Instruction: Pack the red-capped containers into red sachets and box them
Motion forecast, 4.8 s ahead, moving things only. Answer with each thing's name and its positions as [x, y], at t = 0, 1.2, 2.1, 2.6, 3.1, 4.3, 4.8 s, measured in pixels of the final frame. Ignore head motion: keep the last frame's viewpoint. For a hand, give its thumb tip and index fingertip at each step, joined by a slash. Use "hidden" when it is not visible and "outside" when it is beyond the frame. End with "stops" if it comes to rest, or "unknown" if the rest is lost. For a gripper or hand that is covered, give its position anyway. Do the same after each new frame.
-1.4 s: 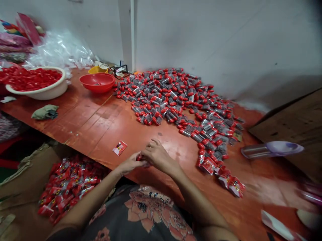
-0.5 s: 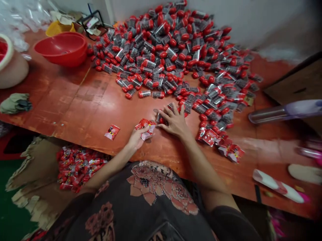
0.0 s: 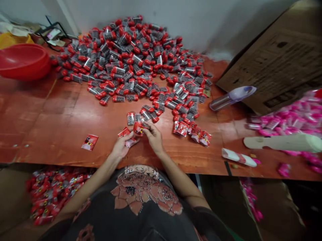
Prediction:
stack of red sachets: [128, 137] [123, 135] [125, 132] [124, 130] [122, 131] [121, 134] [121, 134]
red-capped container: [140, 129] [146, 131] [141, 134] [138, 135] [136, 135] [136, 135] [137, 137]
left hand: [134, 133]/[133, 130] [125, 125]/[126, 129] [133, 133]/[130, 134] [132, 134]/[129, 136] [131, 134]/[128, 132] [129, 135]/[123, 132] [131, 135]/[126, 133]
right hand: [143, 129]/[142, 122] [146, 128]/[146, 123] [142, 132]/[145, 133] [137, 135]/[140, 133] [137, 136]/[137, 133] [138, 136]/[138, 132] [134, 142]/[134, 128]

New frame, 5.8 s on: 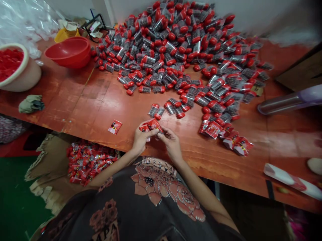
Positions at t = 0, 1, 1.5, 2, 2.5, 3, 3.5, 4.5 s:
stack of red sachets: [148, 127] [146, 128] [141, 126] [143, 126] [141, 125] [143, 125] [145, 126] [147, 127]
red-capped container: [159, 113] [159, 113] [157, 115] [158, 127] [155, 130] [157, 131] [156, 131] [155, 129]
left hand: [158, 130]/[152, 124] [153, 129]/[150, 128] [146, 120]/[143, 121] [147, 119]/[145, 120] [148, 119]/[146, 121] [154, 127]/[150, 125] [156, 131]/[152, 126] [157, 130]/[154, 126]
right hand: [158, 134]/[159, 126] [156, 129]/[154, 123] [161, 116]/[156, 113] [159, 129]/[156, 124] [157, 130]/[153, 125] [160, 131]/[158, 124] [159, 131]/[157, 123] [158, 132]/[156, 126]

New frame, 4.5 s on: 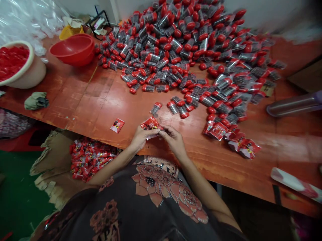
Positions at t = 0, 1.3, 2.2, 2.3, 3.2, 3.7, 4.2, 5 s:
stack of red sachets: [149, 126] [139, 121] [142, 123] [142, 123] [143, 121] [144, 124] [142, 121] [143, 121]
red-capped container: [156, 108] [151, 109] [160, 120] [160, 120] [165, 121] [162, 123] [157, 123] [157, 126]
left hand: [159, 129]/[156, 126] [144, 118]/[143, 117] [147, 117]/[146, 117] [147, 117]/[146, 117] [148, 117]/[146, 117] [149, 118]/[147, 117] [149, 117]/[147, 117] [151, 121]/[149, 119]
right hand: [160, 131]/[159, 125] [151, 111]/[152, 102] [157, 123]/[158, 112] [158, 123]/[158, 112] [161, 123]/[163, 112] [159, 126]/[160, 114] [157, 126]/[155, 115] [158, 129]/[157, 120]

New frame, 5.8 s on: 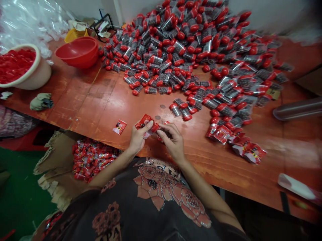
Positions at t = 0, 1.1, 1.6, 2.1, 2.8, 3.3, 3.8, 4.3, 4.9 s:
red-capped container: [159, 130] [158, 131] [161, 130] [163, 132] [163, 130] [162, 127] [163, 134] [161, 138] [157, 141]
left hand: [153, 122]/[150, 124] [149, 120]/[148, 124] [157, 129]/[151, 125] [157, 128]/[152, 126] [155, 125]/[153, 122] [151, 121]/[150, 121] [157, 128]/[153, 127] [155, 129]/[151, 128] [152, 125]/[149, 125]
right hand: [160, 131]/[158, 124] [159, 134]/[157, 125] [159, 133]/[160, 126] [159, 133]/[159, 127] [161, 132]/[162, 126] [166, 128]/[163, 122] [161, 126]/[158, 129] [158, 131]/[159, 133] [157, 130]/[156, 130]

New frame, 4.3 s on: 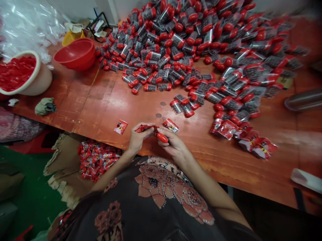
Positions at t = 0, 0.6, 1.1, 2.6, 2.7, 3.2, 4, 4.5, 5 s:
red-capped container: [162, 137] [158, 139] [164, 135] [166, 125] [168, 124] [166, 126] [165, 128] [161, 130] [162, 132]
left hand: [154, 128]/[151, 126] [151, 124]/[149, 123] [156, 128]/[153, 127] [150, 122]/[149, 123] [149, 121]/[149, 123] [151, 122]/[150, 123] [151, 125]/[154, 124] [151, 125]/[151, 123] [156, 131]/[151, 123]
right hand: [157, 130]/[159, 131] [156, 129]/[156, 128] [160, 127]/[161, 129] [167, 126]/[167, 118] [167, 126]/[168, 118] [165, 128]/[166, 119] [165, 130]/[166, 121] [160, 133]/[161, 126] [159, 134]/[160, 127]

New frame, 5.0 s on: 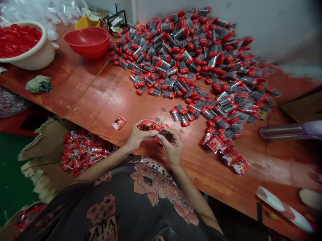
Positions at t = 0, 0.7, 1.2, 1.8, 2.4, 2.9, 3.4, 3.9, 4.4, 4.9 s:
stack of red sachets: [147, 127] [147, 123] [148, 125] [148, 127] [147, 126] [148, 130] [152, 131] [145, 124] [147, 125] [152, 128]
red-capped container: [164, 134] [159, 131] [159, 131] [158, 129] [158, 126] [167, 130] stops
red-capped container: [175, 114] [175, 114] [175, 114] [175, 114] [175, 114] [175, 114] [175, 114] [175, 114] [177, 121] [184, 140]
left hand: [157, 132]/[154, 124] [157, 128]/[152, 120] [157, 129]/[152, 122] [159, 131]/[154, 124] [158, 130]/[154, 121] [157, 128]/[155, 125] [160, 130]/[157, 127] [152, 121]/[148, 121] [154, 120]/[150, 120] [159, 122]/[157, 122]
right hand: [159, 135]/[161, 129] [159, 135]/[160, 124] [160, 136]/[162, 125] [158, 137]/[161, 126] [159, 136]/[164, 122] [172, 135]/[171, 132] [160, 135]/[163, 127] [178, 115]/[177, 113] [174, 124]/[175, 117] [185, 137]/[191, 134]

